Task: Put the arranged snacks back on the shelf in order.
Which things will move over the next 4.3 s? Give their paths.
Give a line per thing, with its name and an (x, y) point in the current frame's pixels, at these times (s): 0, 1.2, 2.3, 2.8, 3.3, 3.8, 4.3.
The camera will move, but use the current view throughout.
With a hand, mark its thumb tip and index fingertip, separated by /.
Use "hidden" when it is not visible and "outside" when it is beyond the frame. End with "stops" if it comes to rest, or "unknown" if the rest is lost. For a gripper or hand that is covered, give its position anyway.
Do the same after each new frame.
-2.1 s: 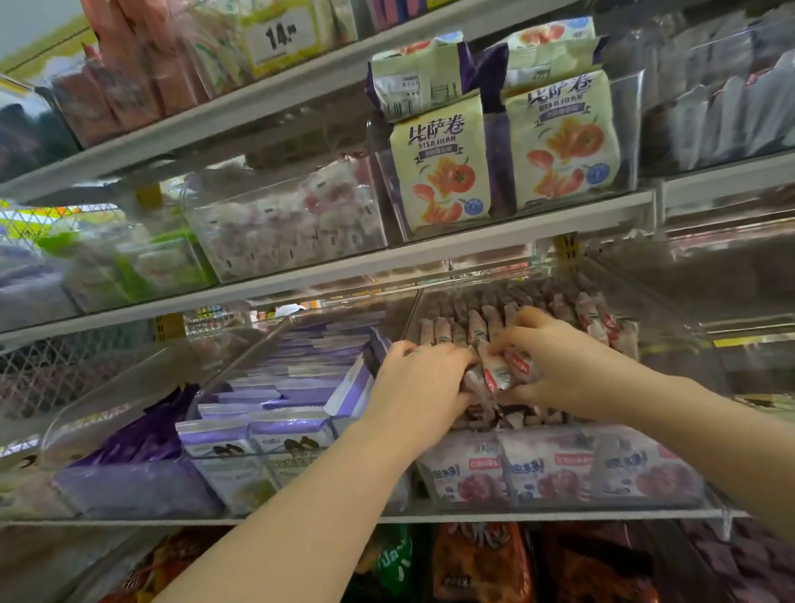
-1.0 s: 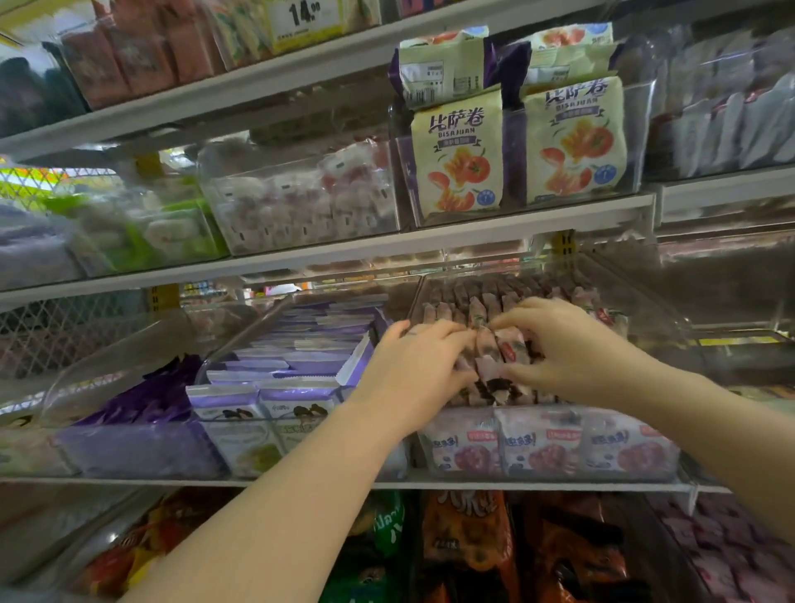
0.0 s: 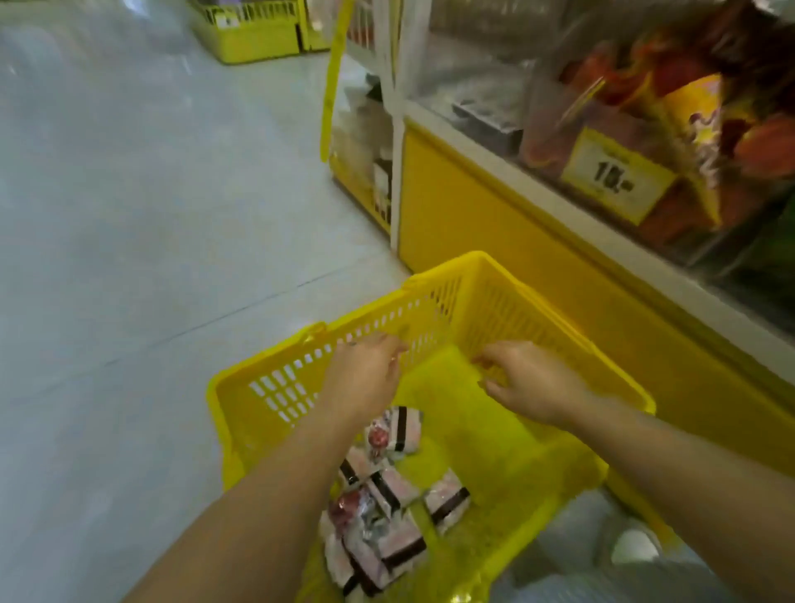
pink and white snack packet: (378, 436) (397, 431) (375, 399) (372, 400) (375, 401) (393, 391) (487, 297)
pink and white snack packet: (404, 429) (432, 407) (391, 406) (390, 409) (393, 410) (412, 401) (515, 316)
pink and white snack packet: (447, 501) (447, 501) (447, 501) (449, 487) (428, 404) (456, 399) (608, 334)
left hand: (399, 357)/(408, 342) (394, 433)/(380, 421) (394, 410)/(383, 400) (389, 408)/(372, 395) (391, 410)/(372, 397) (410, 400)/(388, 383) (501, 309)/(478, 273)
right hand: (477, 380)/(468, 360) (432, 418)/(436, 391) (435, 451)/(431, 440) (449, 484)/(447, 477) (435, 415)/(437, 410) (469, 404)/(462, 383) (590, 271)/(575, 273)

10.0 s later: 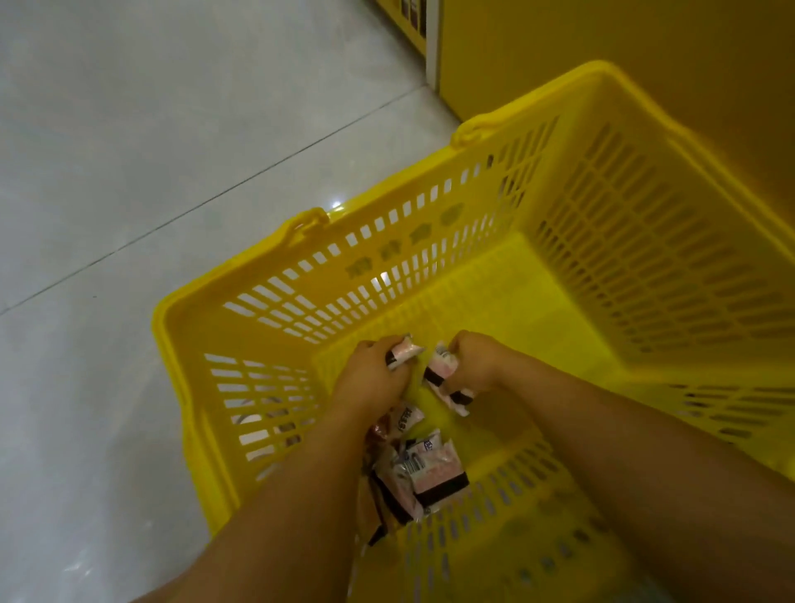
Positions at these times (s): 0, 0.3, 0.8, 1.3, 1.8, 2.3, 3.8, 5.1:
pink and white snack packet: (400, 354) (429, 331) hidden hidden hidden hidden hidden hidden
pink and white snack packet: (447, 379) (506, 307) hidden hidden hidden hidden hidden hidden
left hand: (410, 354)/(404, 334) (428, 320)/(425, 330) (665, 158)/(603, 136) unknown
right hand: (438, 391)/(453, 352) (499, 318)/(505, 303) outside unknown

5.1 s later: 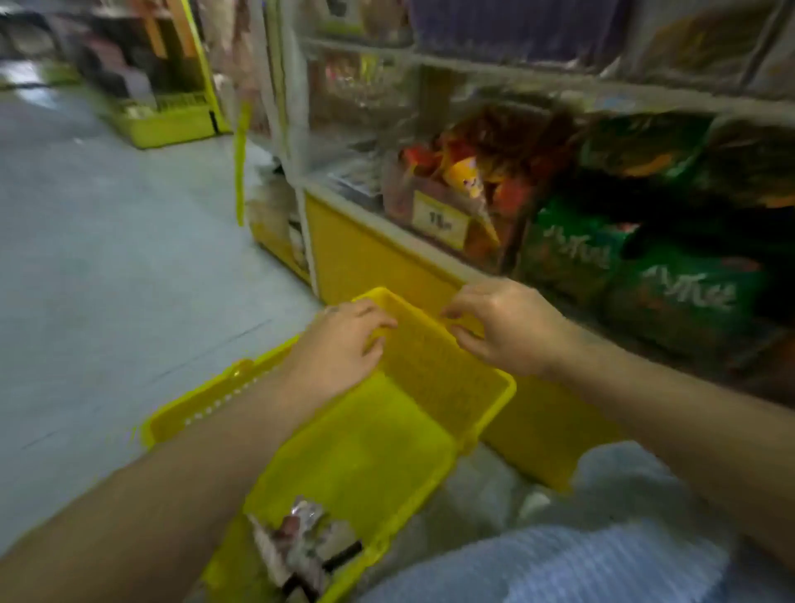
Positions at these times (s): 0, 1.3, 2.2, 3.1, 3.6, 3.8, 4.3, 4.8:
pink and white snack packet: (299, 520) (295, 553) (319, 459) (321, 434) (320, 428) (307, 436) (287, 467) (293, 481)
pink and white snack packet: (337, 547) (331, 577) (350, 426) (332, 397) (330, 420) (317, 428) (300, 459) (307, 470)
pink and white snack packet: hidden hidden (325, 396) (325, 396) (325, 396) (325, 396) (337, 420) (324, 448)
left hand: (380, 343)/(394, 328) (300, 542)/(293, 543) (322, 467)/(314, 461) (319, 434)/(323, 432) (337, 416)/(349, 431) (328, 432)/(327, 432) (308, 461)/(301, 466) (316, 471)/(311, 485)
right hand: (451, 331)/(438, 318) (326, 581)/(336, 564) (358, 446)/(360, 432) (335, 404)/(339, 410) (340, 431)/(323, 407) (336, 423)/(339, 395) (354, 456)/(365, 448) (342, 483)/(345, 493)

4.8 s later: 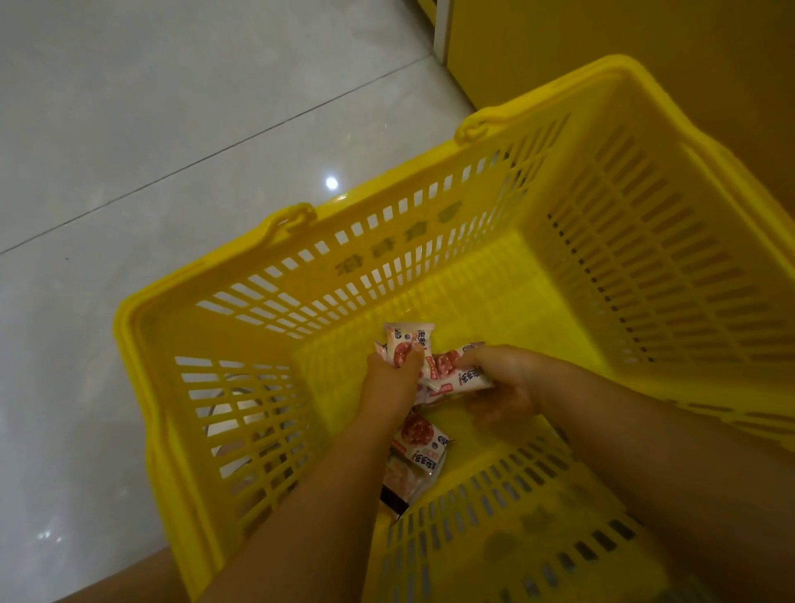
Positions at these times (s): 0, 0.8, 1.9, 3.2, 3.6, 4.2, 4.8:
pink and white snack packet: (388, 354) (414, 331) hidden hidden hidden hidden hidden
pink and white snack packet: (410, 348) (436, 334) hidden hidden hidden hidden hidden
pink and white snack packet: (455, 370) (476, 336) hidden hidden hidden hidden hidden
pink and white snack packet: (445, 392) (471, 357) hidden hidden hidden hidden hidden
left hand: (420, 343)/(408, 351) (439, 321)/(446, 324) unknown
right hand: (451, 369)/(451, 377) (455, 332)/(466, 343) unknown

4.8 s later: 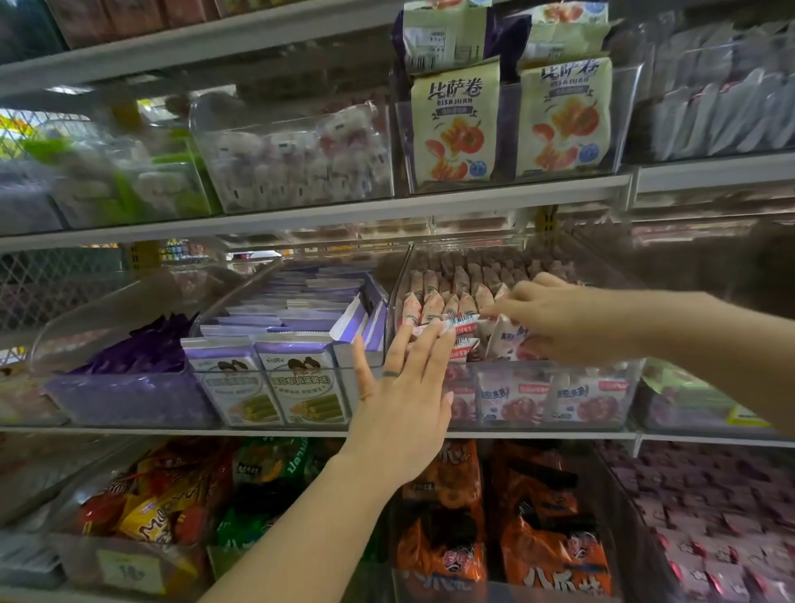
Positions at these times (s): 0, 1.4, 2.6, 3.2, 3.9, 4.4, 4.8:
pink and white snack packet: outside outside outside outside (364, 390) (618, 280) (612, 329)
pink and white snack packet: outside outside outside outside (341, 404) hidden hidden
left hand: (450, 381)/(446, 314) outside outside outside (355, 387)/(347, 396) (558, 311)/(547, 303) (560, 351)/(564, 307)
right hand: (518, 337)/(476, 296) outside outside outside (363, 399)/(381, 396) (612, 298)/(612, 235) (605, 325)/(559, 299)

